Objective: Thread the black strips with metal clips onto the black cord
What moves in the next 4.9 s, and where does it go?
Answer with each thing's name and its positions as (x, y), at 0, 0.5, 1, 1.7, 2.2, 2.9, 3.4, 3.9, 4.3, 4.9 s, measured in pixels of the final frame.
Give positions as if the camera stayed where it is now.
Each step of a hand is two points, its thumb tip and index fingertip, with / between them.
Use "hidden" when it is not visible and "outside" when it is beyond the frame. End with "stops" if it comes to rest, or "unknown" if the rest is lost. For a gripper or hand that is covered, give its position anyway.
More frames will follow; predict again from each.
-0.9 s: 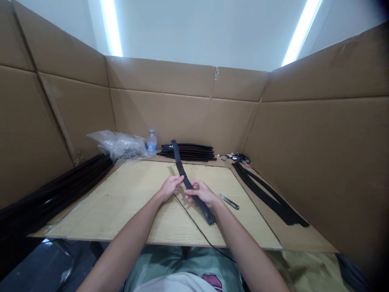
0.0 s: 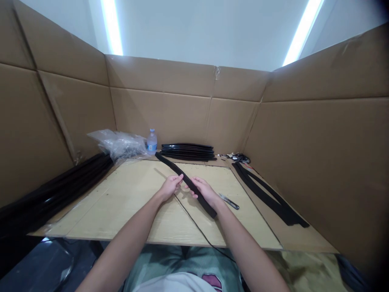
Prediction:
left hand: (183, 175)/(178, 184) (184, 177)/(179, 185) (185, 175)/(182, 184) (190, 178)/(188, 186) (191, 180)/(188, 185) (191, 179)/(186, 184) (193, 179)/(192, 184) (190, 176)/(188, 181) stops
right hand: (191, 181)/(190, 182) (186, 191)/(185, 188) (188, 182)/(188, 182) (186, 187)/(191, 186) (189, 179)/(189, 183) (191, 177)/(190, 184) stops

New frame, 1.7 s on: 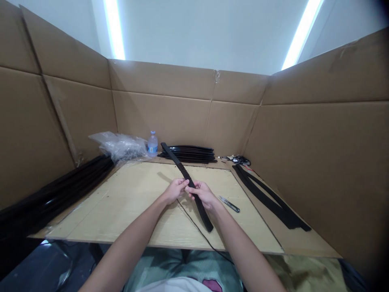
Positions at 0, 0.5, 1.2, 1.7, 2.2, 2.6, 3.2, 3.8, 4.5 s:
left hand: (190, 181)/(189, 188) (191, 183)/(189, 188) (191, 181)/(187, 186) (193, 182)/(192, 186) (191, 178)/(189, 183) (191, 179)/(190, 182) (192, 179)/(192, 182) (187, 176)/(183, 182) (189, 180)/(188, 184)
right hand: (186, 189)/(191, 188) (190, 181)/(189, 185) (191, 180)/(190, 186) (192, 180)/(189, 185) (191, 178)/(189, 184) (192, 178)/(189, 184) (191, 177)/(190, 183) (193, 179)/(192, 180) (188, 187)/(191, 186)

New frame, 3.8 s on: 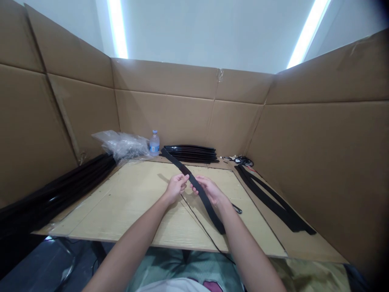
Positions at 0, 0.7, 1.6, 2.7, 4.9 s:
curved black strip: (192, 179) (191, 182) (192, 182) (183, 176) (169, 170)
thin black cord: (205, 231) (205, 232) (208, 235) (226, 237) (184, 197)
left hand: (189, 176)/(184, 182) (191, 180)/(190, 184) (187, 176)/(183, 181) (182, 169)/(176, 176) (171, 166)/(167, 174)
right hand: (195, 179)/(194, 180) (190, 187)/(192, 187) (194, 190)/(192, 191) outside unknown

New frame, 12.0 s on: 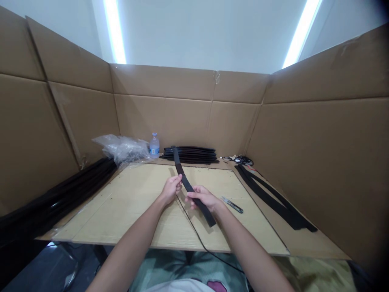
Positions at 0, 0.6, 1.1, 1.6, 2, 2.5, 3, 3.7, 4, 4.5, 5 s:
left hand: (182, 175)/(179, 183) (183, 176)/(179, 182) (182, 176)/(178, 183) (185, 179)/(182, 185) (185, 178)/(182, 186) (185, 178)/(181, 187) (187, 181)/(184, 188) stops
right hand: (188, 195)/(190, 194) (189, 187)/(189, 186) (192, 184)/(194, 186) (191, 193)/(193, 188) (190, 187)/(189, 183) (193, 183)/(193, 185) (190, 191)/(195, 188) (191, 184)/(192, 184) (189, 188)/(189, 185) (191, 185)/(193, 185) (191, 184)/(193, 186)

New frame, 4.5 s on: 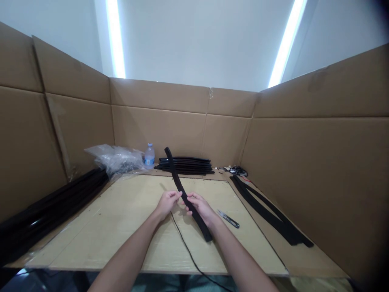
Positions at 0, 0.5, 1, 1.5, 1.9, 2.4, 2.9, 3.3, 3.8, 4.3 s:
thin black cord: (187, 247) (189, 248) (191, 252) (192, 254) (192, 254) (194, 255) stops
left hand: (183, 193)/(179, 202) (183, 194)/(180, 203) (185, 196)/(180, 204) (185, 194)/(181, 202) (184, 193)/(183, 201) (185, 195)/(182, 203) (185, 194)/(185, 199) (188, 193)/(188, 198) (186, 195)/(186, 199) (189, 199)/(188, 206)

